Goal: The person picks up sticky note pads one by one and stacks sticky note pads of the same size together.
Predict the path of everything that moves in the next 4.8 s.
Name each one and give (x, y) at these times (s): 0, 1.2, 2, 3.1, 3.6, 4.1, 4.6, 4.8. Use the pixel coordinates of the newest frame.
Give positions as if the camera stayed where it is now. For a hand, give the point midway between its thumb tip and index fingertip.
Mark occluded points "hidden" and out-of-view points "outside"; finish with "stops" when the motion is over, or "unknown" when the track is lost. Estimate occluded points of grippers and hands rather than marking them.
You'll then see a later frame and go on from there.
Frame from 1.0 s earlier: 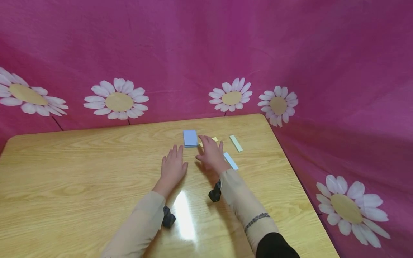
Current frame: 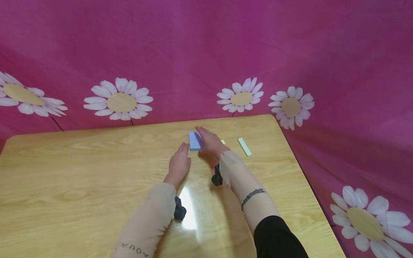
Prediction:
large blue sticky note pad: (196, 140) (194, 146) (191, 159) (175, 175) (161, 178) (157, 178) stops
left hand: (192, 150) (194, 150) (193, 159) (177, 176) (164, 180) (157, 180) (154, 178) (154, 178)
right hand: (200, 139) (199, 146) (193, 151) (175, 167) (166, 171) (166, 175) stops

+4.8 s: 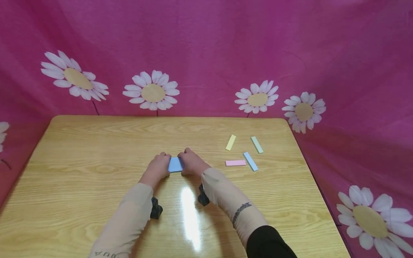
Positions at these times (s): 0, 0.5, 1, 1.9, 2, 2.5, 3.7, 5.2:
large blue sticky note pad: (176, 164) (175, 164) (175, 164) (178, 163) (178, 163) (184, 161) (176, 163) (176, 163)
left hand: (174, 164) (174, 163) (174, 162) (182, 160) (184, 159) (189, 158) (207, 163) (218, 168)
right hand: (185, 163) (185, 163) (185, 163) (192, 160) (194, 160) (203, 158) (225, 160) (240, 164)

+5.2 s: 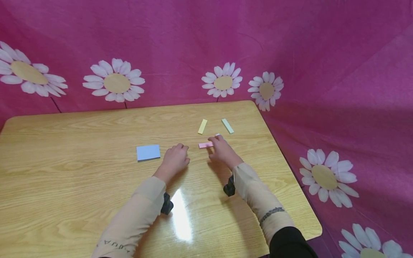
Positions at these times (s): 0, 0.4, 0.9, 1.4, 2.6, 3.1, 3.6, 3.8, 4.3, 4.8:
narrow pink sticky note pad: (207, 145) (207, 145) (208, 145) (206, 145) (206, 145) (205, 147) (206, 147) (206, 148) (203, 149) (200, 151)
left hand: (191, 152) (194, 151) (198, 149) (201, 147) (203, 145) (201, 146) (202, 146) (202, 146) (201, 149) (199, 153)

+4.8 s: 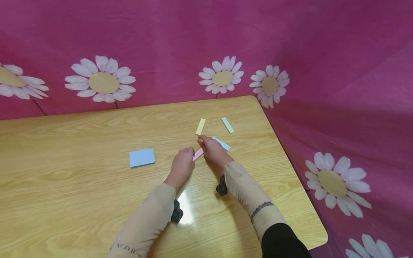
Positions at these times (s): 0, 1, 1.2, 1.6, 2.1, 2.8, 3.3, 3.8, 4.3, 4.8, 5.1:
narrow pink sticky note pad: (198, 154) (189, 159) (185, 157) (184, 157) (182, 154) (188, 158) (188, 160) (187, 162) (186, 166) (185, 169) (186, 170)
left hand: (197, 156) (192, 161) (192, 161) (189, 160) (181, 148) (187, 152) (186, 156) (186, 160) (188, 169) (185, 176) (186, 178)
right hand: (205, 143) (188, 146) (185, 148) (186, 151) (190, 156) (193, 156) (194, 156) (194, 157) (194, 158) (189, 159) (189, 163)

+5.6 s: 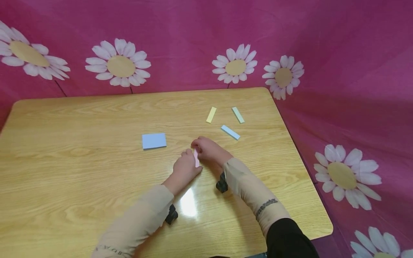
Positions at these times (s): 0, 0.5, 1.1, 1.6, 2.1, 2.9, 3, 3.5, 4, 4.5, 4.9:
narrow pink sticky note pad: (196, 158) (190, 157) (184, 156) (184, 155) (186, 152) stops
left hand: (198, 160) (193, 163) (187, 163) (188, 161) (190, 156) (198, 145) (200, 144) (206, 140) (210, 137) (213, 137) (216, 136)
right hand: (199, 149) (191, 150) (185, 151) (187, 150) (195, 147) (207, 145) (208, 144) (214, 141) (220, 138) (226, 136) (233, 136)

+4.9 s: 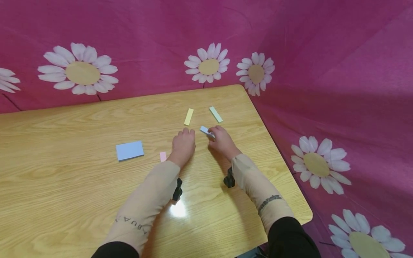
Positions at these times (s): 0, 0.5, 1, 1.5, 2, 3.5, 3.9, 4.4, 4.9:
left hand: (195, 138) (197, 137) (197, 137) (198, 134) (202, 130) (210, 131) (210, 132) (207, 135) (202, 139)

